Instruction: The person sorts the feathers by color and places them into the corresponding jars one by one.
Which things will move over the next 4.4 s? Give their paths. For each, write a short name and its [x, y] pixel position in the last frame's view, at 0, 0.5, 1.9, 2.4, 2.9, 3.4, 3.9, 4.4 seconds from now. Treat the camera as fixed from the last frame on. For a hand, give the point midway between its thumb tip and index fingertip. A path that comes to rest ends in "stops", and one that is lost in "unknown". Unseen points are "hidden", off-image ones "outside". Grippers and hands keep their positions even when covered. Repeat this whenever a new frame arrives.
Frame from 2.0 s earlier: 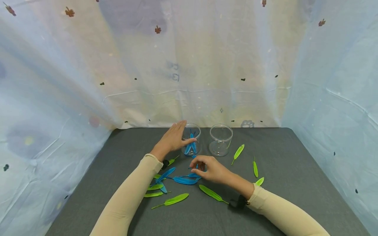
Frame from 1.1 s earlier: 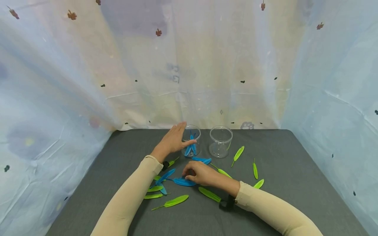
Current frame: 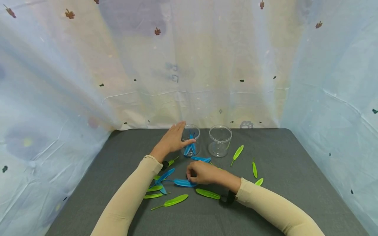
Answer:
blue feather: hidden hidden hidden [211, 142] [210, 134] [208, 125] [200, 124] [196, 128]
right hand: [186, 181] [191, 176] [205, 151] [209, 140] [212, 129] [212, 121] [207, 119] [202, 121]

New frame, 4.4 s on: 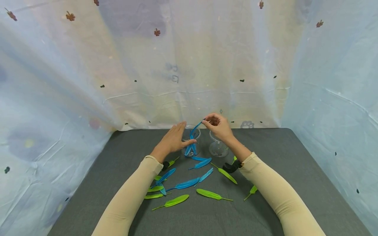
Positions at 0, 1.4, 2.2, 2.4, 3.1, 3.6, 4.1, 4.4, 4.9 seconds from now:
blue feather: [196, 128] [193, 140] hidden hidden hidden hidden hidden hidden hidden
right hand: [202, 122] [199, 126] [202, 140] [202, 145] [202, 165] [200, 179] [196, 185] stops

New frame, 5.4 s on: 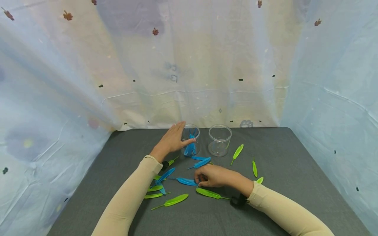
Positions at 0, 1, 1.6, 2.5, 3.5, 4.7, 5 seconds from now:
blue feather: hidden hidden hidden [204, 172] [210, 161] [205, 130] [200, 128]
right hand: [195, 187] [195, 186] [197, 188] [195, 171] [205, 153] [212, 123] [209, 123]

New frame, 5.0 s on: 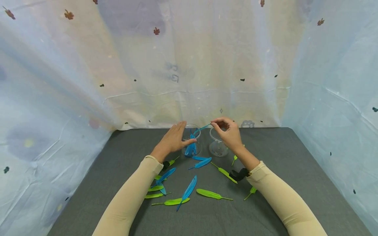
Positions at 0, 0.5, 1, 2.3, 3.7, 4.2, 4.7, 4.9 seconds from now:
blue feather: [201, 128] [196, 131] [194, 133] hidden hidden hidden hidden hidden
right hand: [210, 123] [202, 124] [199, 125] [198, 132] [194, 168] [188, 187] [178, 207] [177, 209]

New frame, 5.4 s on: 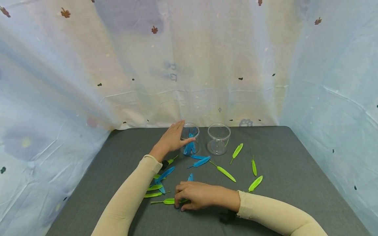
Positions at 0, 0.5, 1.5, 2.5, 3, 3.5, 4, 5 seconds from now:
blue feather: [190, 180] [194, 180] [194, 188] [205, 170] [213, 170] [217, 159] [221, 143] [215, 131]
right hand: [177, 212] [178, 211] [177, 193] [192, 172] [200, 161] [208, 150] [217, 137] [222, 121]

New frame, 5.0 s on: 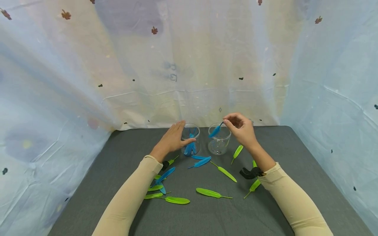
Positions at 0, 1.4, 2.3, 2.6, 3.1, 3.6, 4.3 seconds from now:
blue feather: [216, 131] [195, 129] [191, 135] stops
right hand: [223, 121] [202, 120] [194, 128] [193, 130] [198, 126] [207, 125] [213, 134]

